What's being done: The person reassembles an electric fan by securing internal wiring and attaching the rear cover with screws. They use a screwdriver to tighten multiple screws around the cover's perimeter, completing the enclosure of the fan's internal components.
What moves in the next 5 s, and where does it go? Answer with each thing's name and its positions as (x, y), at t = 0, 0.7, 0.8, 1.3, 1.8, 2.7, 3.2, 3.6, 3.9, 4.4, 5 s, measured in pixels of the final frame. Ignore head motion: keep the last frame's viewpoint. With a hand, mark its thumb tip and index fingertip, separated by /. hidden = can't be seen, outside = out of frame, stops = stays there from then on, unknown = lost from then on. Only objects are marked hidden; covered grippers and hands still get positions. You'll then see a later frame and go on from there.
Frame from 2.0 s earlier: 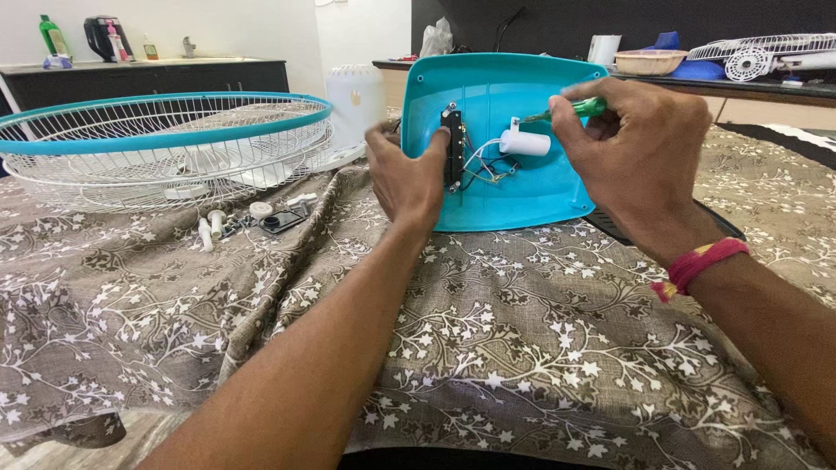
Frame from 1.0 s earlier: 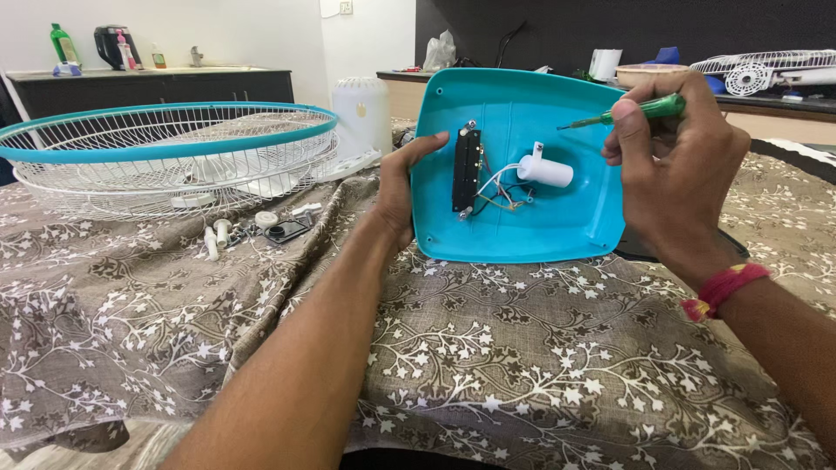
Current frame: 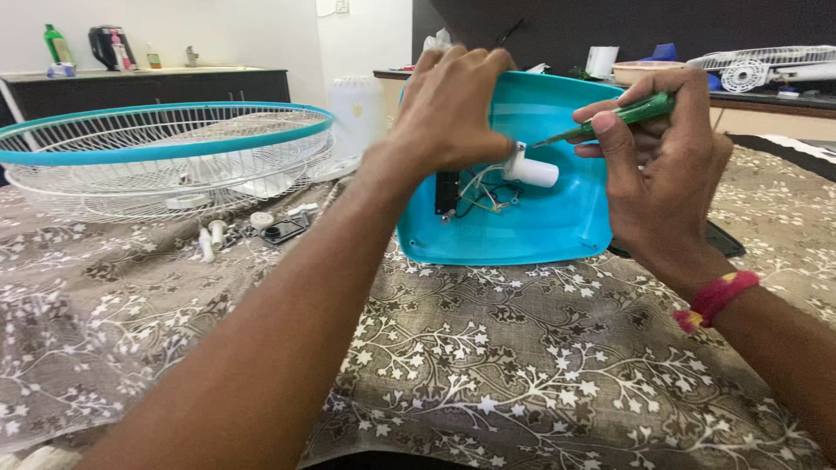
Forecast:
green screwdriver: (611, 120) (593, 126) (595, 126) (589, 133) (584, 137) (574, 137) (562, 161) (569, 138) (563, 142) (578, 142) (563, 143)
left hand: (501, 134)/(497, 71) (494, 153)/(504, 64) (496, 151)/(505, 66) (488, 154)/(503, 66) (492, 151)/(502, 66) (495, 149)/(505, 70) (508, 143)/(506, 63) (495, 147)/(505, 66) (504, 144)/(504, 63) (503, 153)/(507, 64) (514, 171)/(503, 62)
right hand: (598, 104)/(623, 94) (580, 112)/(614, 102) (580, 108)/(613, 98) (563, 120)/(593, 117) (555, 131)/(583, 125) (548, 131)/(562, 133) (513, 154)/(537, 128) (558, 135)/(563, 107) (532, 146)/(547, 138) (533, 132)/(566, 106) (538, 144)/(538, 123)

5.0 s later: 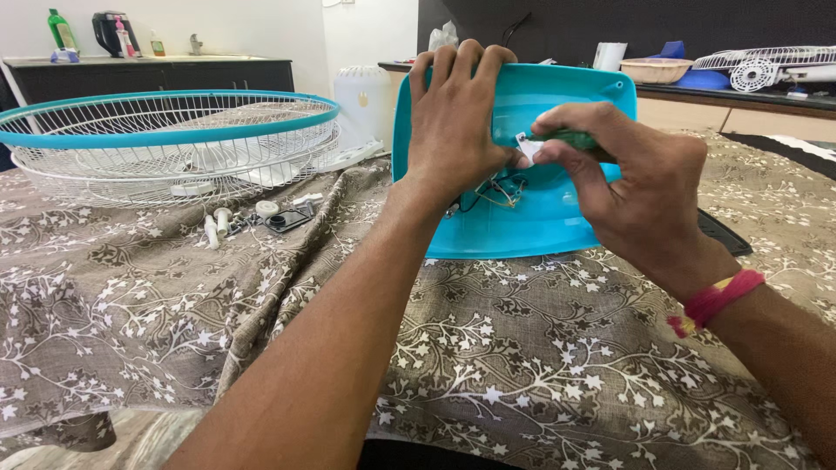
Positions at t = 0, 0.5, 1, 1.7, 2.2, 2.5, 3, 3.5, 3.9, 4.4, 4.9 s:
green screwdriver: (572, 140) (580, 138) (578, 134) (580, 130) (570, 139) (569, 148) (581, 149) (622, 133) (563, 179) (555, 187) (558, 194)
left hand: (520, 169)/(511, 59) (528, 170)/(510, 59) (528, 170)/(509, 60) (528, 170)/(510, 59) (522, 162)/(508, 60) (518, 161)/(506, 63) (523, 165)/(503, 64) (469, 122)/(484, 49) (447, 161)/(447, 144) (482, 206)/(480, 190) (509, 219)/(507, 214)
right hand: (547, 140)/(547, 120) (540, 132)/(565, 123) (547, 127)/(563, 121) (554, 124)/(579, 98) (553, 144)/(553, 118) (548, 144)/(543, 140) (549, 144)/(582, 146) (596, 103)/(599, 117) (526, 185)/(522, 156) (515, 201)/(513, 163) (526, 204)/(517, 188)

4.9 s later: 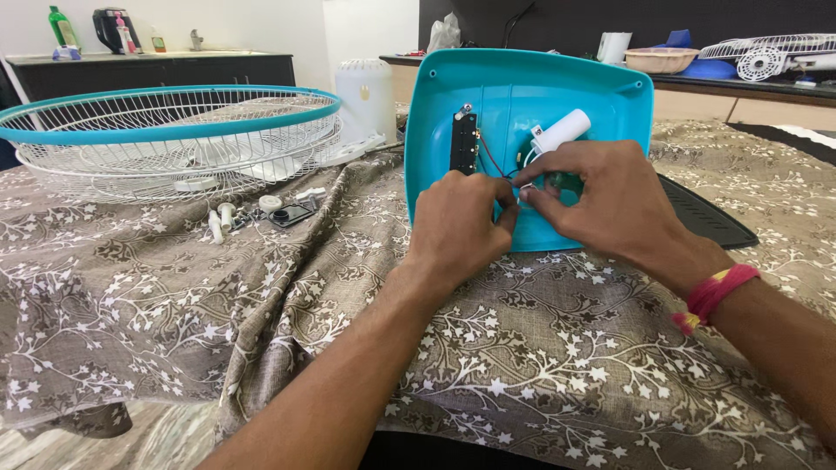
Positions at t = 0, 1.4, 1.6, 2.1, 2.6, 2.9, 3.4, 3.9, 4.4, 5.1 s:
green screwdriver: (562, 183) (590, 165) (585, 171) (619, 148) (616, 147) (613, 152) (603, 156) (625, 142) (620, 144) (690, 107)
left hand: (513, 209)/(510, 204) (511, 207)/(509, 194) (517, 209)/(516, 199) (515, 214)/(514, 209) (509, 215)/(506, 207) (509, 218)/(507, 211) (491, 208)/(489, 195) (443, 148)/(412, 117) (439, 141)/(406, 145) (415, 135)/(395, 143)
right hand: (529, 194)/(520, 177) (543, 165)/(560, 196) (541, 192)/(547, 187) (571, 164)/(581, 160) (578, 166)/(573, 157) (580, 163)/(578, 157) (558, 154)/(558, 145) (584, 148)/(598, 121) (584, 151)/(593, 108) (673, 87)/(654, 92)

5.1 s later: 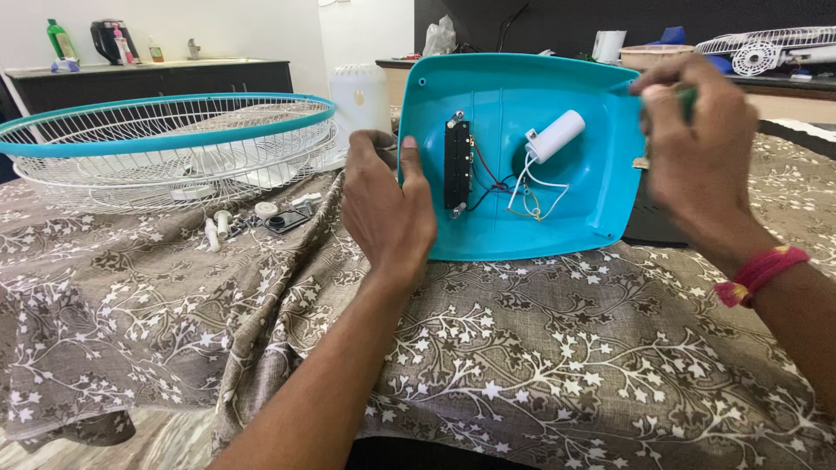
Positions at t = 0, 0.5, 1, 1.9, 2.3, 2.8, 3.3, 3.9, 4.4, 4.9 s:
green screwdriver: (679, 107) (657, 128) (640, 130) (612, 146) (616, 146) (614, 142) (578, 141) (601, 152) (689, 157) (710, 218)
left hand: (407, 141)/(388, 149) (483, 151)/(469, 123) (449, 145)/(393, 160) (493, 166)/(462, 173) (496, 166)/(461, 178) (496, 165)/(465, 178) (489, 165)/(462, 176) (491, 166)/(462, 176) (489, 168)/(441, 177) (450, 143)/(414, 167)
right hand: (662, 88)/(644, 93) (666, 79)/(643, 124) (640, 117)/(652, 119) (595, 150)/(599, 136) (604, 153)/(610, 139) (597, 144)/(604, 132) (591, 141)/(600, 146) (610, 140)/(599, 159) (668, 179)/(695, 165) (679, 191)/(696, 215)

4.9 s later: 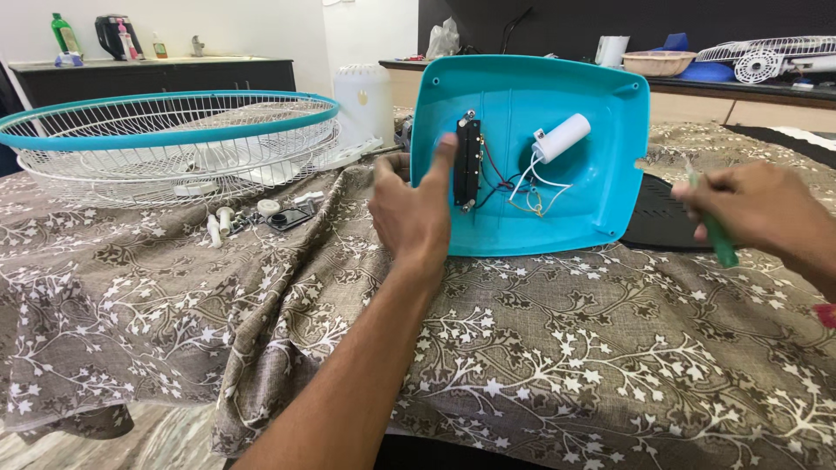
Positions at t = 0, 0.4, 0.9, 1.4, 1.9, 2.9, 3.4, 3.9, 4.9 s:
teal plastic fan base: (529, 155) (528, 153) (525, 150) (527, 152) (530, 153) (522, 151) (508, 159) (523, 151) (521, 147)
green screwdriver: (712, 222) (668, 245) (596, 284) stops
black vented cover plate: (669, 218) (669, 218) (669, 218) (654, 192) (659, 196) (702, 87) (544, 125) (522, 138) (518, 144)
left hand: (453, 142)/(416, 165) (414, 150)/(410, 175) (406, 148)/(406, 173) (411, 150)/(405, 165) (414, 154)/(408, 163) (502, 138)/(486, 134) (448, 138)/(427, 138) (433, 143)/(401, 140) (425, 148)/(390, 150)
right hand: (682, 195)/(698, 219) (560, 258)/(589, 263) (606, 198)/(621, 213) (637, 243)/(639, 223) (681, 182)/(682, 186) (767, 120)/(741, 122) (702, 125)/(699, 106) (650, 143)/(660, 78) (635, 128)/(642, 112)

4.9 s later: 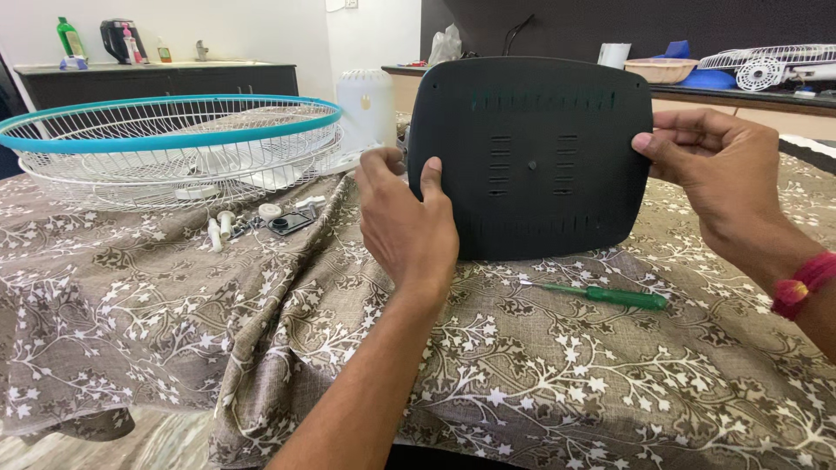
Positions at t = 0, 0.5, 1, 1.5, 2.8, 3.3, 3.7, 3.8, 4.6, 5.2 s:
teal plastic fan base: (529, 161) (526, 162) (524, 168) (535, 164) (530, 137) (532, 144) (538, 144) (539, 143) (550, 163) (554, 165)
black vented cover plate: (532, 161) (527, 162) (525, 170) (537, 166) (532, 134) (535, 141) (541, 141) (542, 140) (555, 163) (560, 167)
left hand: (435, 160)/(400, 161) (421, 160)/(413, 194) (414, 151)/(410, 193) (433, 143)/(439, 183) (505, 219)/(421, 161) (475, 172)/(423, 166) (413, 160)/(440, 182) (412, 157)/(428, 170) (432, 139)/(451, 173) (425, 136)/(440, 148)
right hand: (642, 143)/(649, 127) (642, 140)/(612, 159) (633, 152)/(614, 159) (645, 127)/(616, 152) (600, 209)/(615, 178) (627, 161)/(612, 157) (647, 145)/(673, 76) (651, 145)/(673, 71) (618, 78)/(607, 56) (470, 46)/(461, 51)

